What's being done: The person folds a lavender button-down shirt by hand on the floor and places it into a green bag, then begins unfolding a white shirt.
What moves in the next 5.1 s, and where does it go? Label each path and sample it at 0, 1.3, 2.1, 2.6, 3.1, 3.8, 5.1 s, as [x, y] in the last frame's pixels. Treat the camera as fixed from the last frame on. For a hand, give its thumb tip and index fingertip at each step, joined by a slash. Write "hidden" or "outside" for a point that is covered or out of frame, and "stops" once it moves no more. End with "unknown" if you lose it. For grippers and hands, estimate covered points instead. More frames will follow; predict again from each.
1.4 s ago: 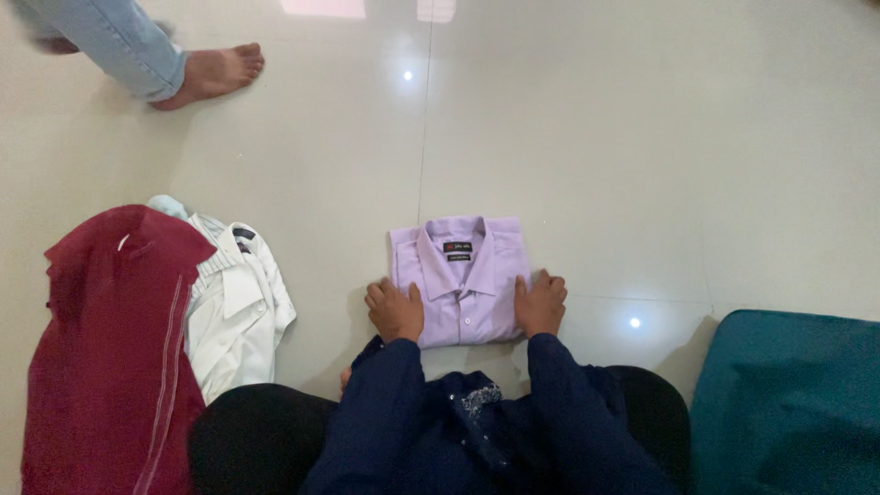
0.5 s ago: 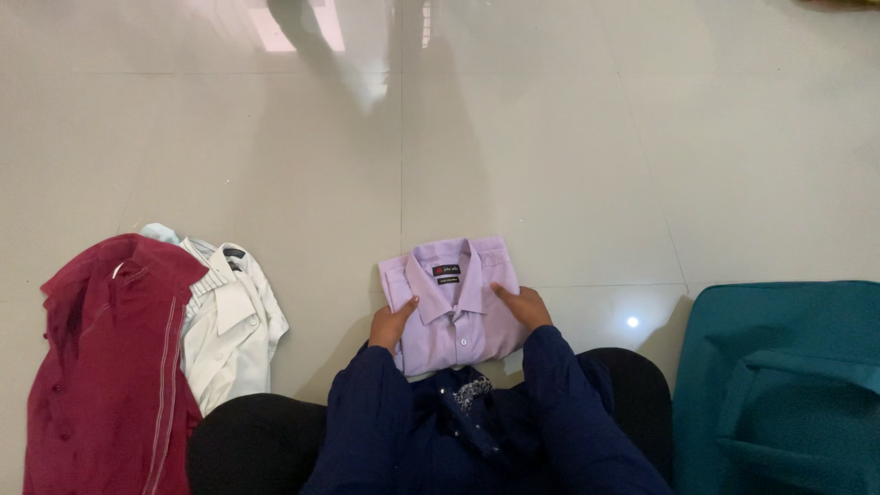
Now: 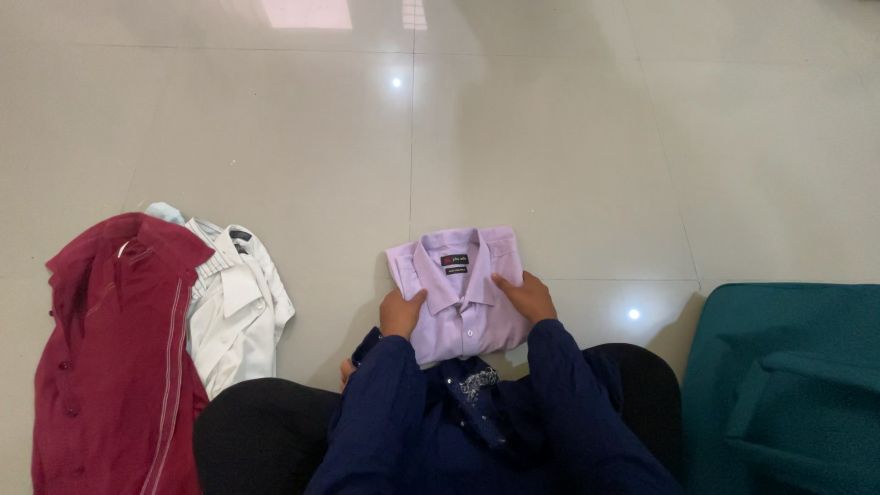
lavender button-down shirt: [459, 296] [455, 276] [519, 259] [678, 327] outside outside outside
left hand: [425, 291]/[414, 292] [457, 305]/[453, 291] [467, 323]/[434, 282] [471, 327]/[434, 282] [464, 319]/[434, 276] [464, 318]/[440, 277] [466, 320]/[441, 279]
right hand: [494, 277]/[509, 280] [451, 285]/[469, 291] [523, 265]/[532, 253] [685, 336]/[698, 318] outside outside outside

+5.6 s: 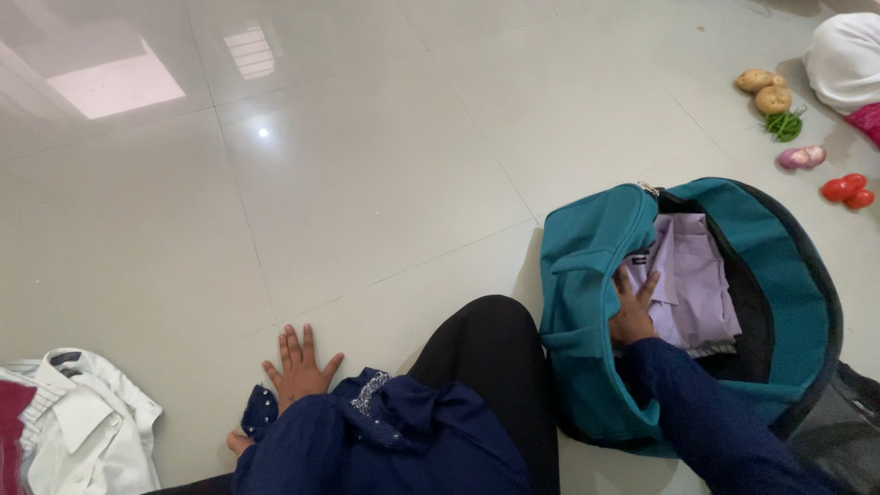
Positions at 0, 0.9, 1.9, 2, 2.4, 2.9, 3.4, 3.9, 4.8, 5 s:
lavender button-down shirt: [683, 285] [676, 281] [673, 272] [674, 269] [673, 289] [673, 289] hidden hidden hidden hidden
plain white shirt: [85, 426] [85, 426] [85, 426] [85, 426] [85, 426] [85, 426] [85, 426] [67, 434] [65, 442] [28, 463]
left hand: [343, 352]/[305, 322] [340, 350]/[301, 320] [338, 352]/[300, 323] [338, 353]/[300, 324] [341, 353]/[303, 325] [351, 375]/[340, 349] [321, 369]/[310, 349] [131, 376]/[103, 380] [92, 372]/[89, 362] [58, 372]/[49, 355]
right hand: [585, 309]/[590, 273] [589, 311]/[586, 297] [667, 303]/[687, 288] [667, 303]/[687, 289] [717, 239]/[706, 241] [329, 325]/[325, 303] [328, 359]/[321, 321] [330, 363]/[325, 324] stops

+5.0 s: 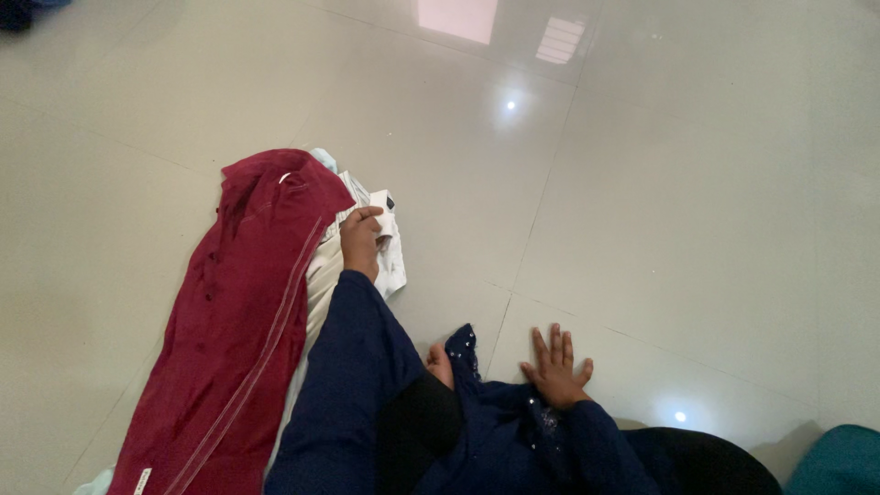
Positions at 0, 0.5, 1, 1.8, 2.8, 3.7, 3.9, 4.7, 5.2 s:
plain white shirt: [346, 272] [391, 303] [446, 314] [403, 329] [696, 278] [636, 282] [624, 274] [638, 292] [657, 287]
left hand: [378, 222]/[382, 208] [484, 336]/[506, 328] [470, 277]/[476, 240] [293, 329]/[303, 318] [663, 189]/[669, 174] [315, 372]/[301, 335] [323, 384]/[306, 360] [508, 361]/[499, 307] [543, 339]/[549, 341]
right hand: [520, 365]/[535, 329] [514, 363]/[536, 321] [514, 293]/[508, 284] [537, 325]/[530, 284] outside [549, 371]/[534, 338] [553, 350]/[539, 335] [565, 385]/[574, 396] [587, 336]/[593, 326]

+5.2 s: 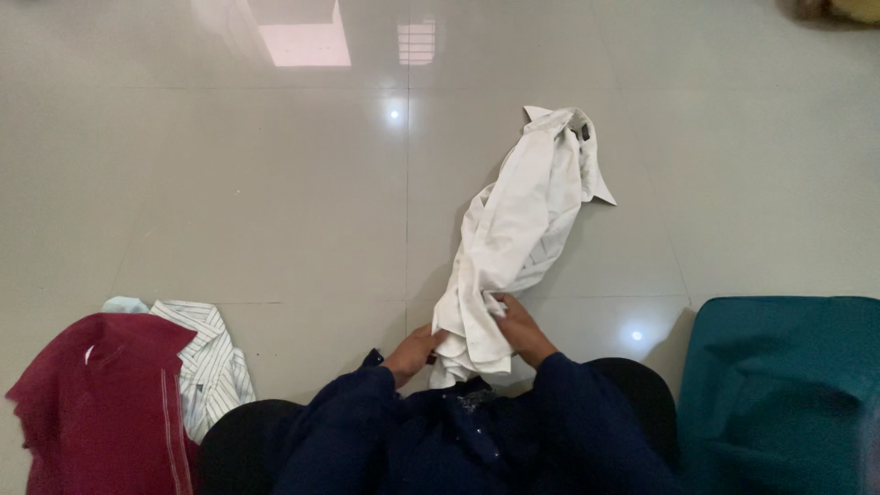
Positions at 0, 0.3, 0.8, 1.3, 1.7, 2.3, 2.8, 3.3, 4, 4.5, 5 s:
plain white shirt: [509, 250] [519, 282] [518, 285] [503, 275] [504, 276] [515, 274] [548, 273] [540, 276] [512, 275] [462, 263] [481, 264]
left hand: [445, 329]/[455, 327] [376, 357]/[365, 355] [453, 347]/[462, 352] [428, 326]/[429, 332] [397, 304]/[419, 308] [428, 325]/[455, 327] [441, 345]/[432, 343] [455, 378]/[447, 354] [428, 339]/[410, 318] [295, 284]/[297, 278] [448, 345]/[448, 316]
right hand: [480, 311]/[487, 297] [592, 315]/[588, 299] [560, 322]/[552, 307] [486, 401]/[476, 351] [583, 336]/[574, 339] [478, 386]/[487, 324] [722, 329]/[699, 307] [708, 323]/[689, 306] [583, 300]/[595, 291] [450, 397]/[431, 370] [485, 321]/[501, 309]

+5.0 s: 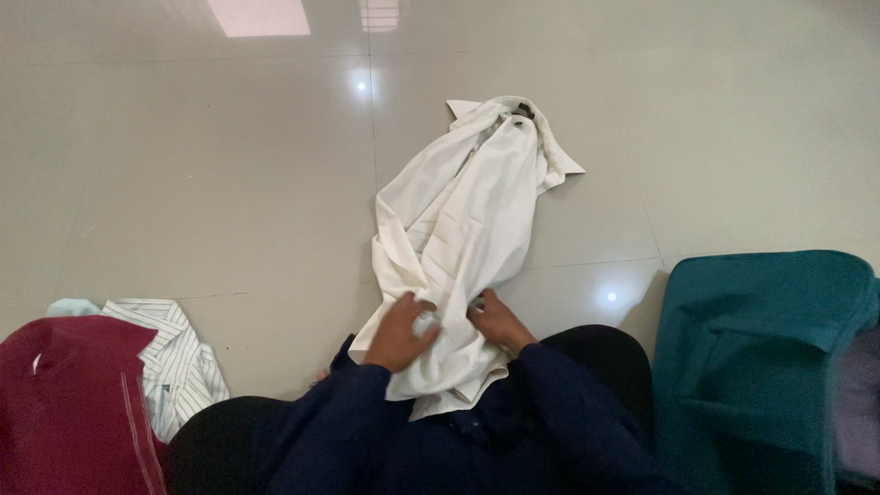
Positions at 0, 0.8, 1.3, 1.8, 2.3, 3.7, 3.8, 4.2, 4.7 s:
plain white shirt: [461, 247] [433, 237] [453, 251] [477, 264] [483, 258] [472, 266] [469, 265] [469, 284] [472, 284]
left hand: [430, 331]/[429, 302] [334, 286]/[332, 279] [368, 300]/[371, 296] [385, 321]/[373, 314] [406, 345]/[400, 306] [455, 421]/[458, 399] [441, 396]/[444, 378] [443, 443]/[458, 419] [448, 428]/[445, 425]
right hand: [468, 304]/[484, 292] [452, 310]/[468, 290] [559, 279]/[567, 259] [590, 331]/[604, 329] [516, 356]/[536, 288] [502, 348]/[505, 327] [518, 336]/[528, 317] [501, 468]/[487, 436] [496, 463]/[501, 455]

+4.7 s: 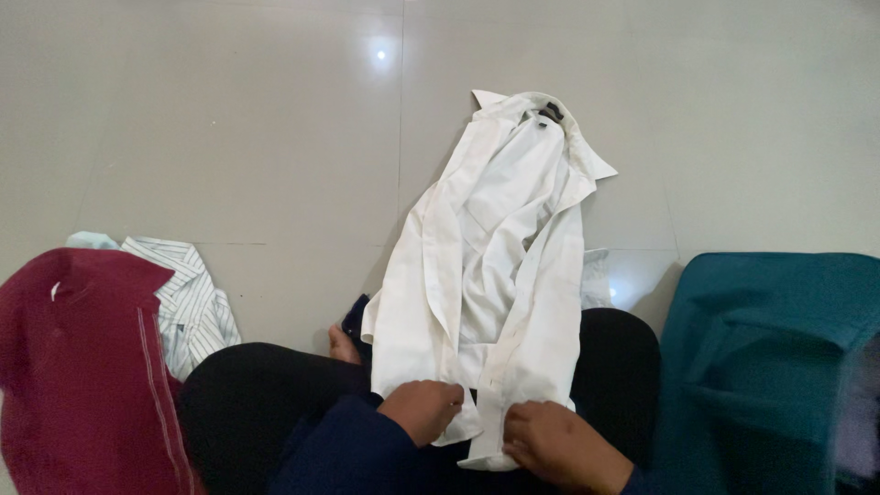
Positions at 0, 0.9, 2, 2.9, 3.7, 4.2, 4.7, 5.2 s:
left hand: [457, 409]/[454, 406] [466, 391]/[465, 382] [460, 366]/[465, 361] [473, 389]/[478, 376] [472, 379]/[476, 364] [477, 403]/[476, 399] [465, 345]/[452, 347] [453, 347]/[441, 344]
right hand: [505, 447]/[509, 440] [498, 367]/[509, 339] [500, 337]/[503, 321] [470, 368]/[479, 348] [522, 370]/[509, 356] [530, 374]/[523, 375] [512, 357]/[508, 353] [466, 346]/[466, 346]

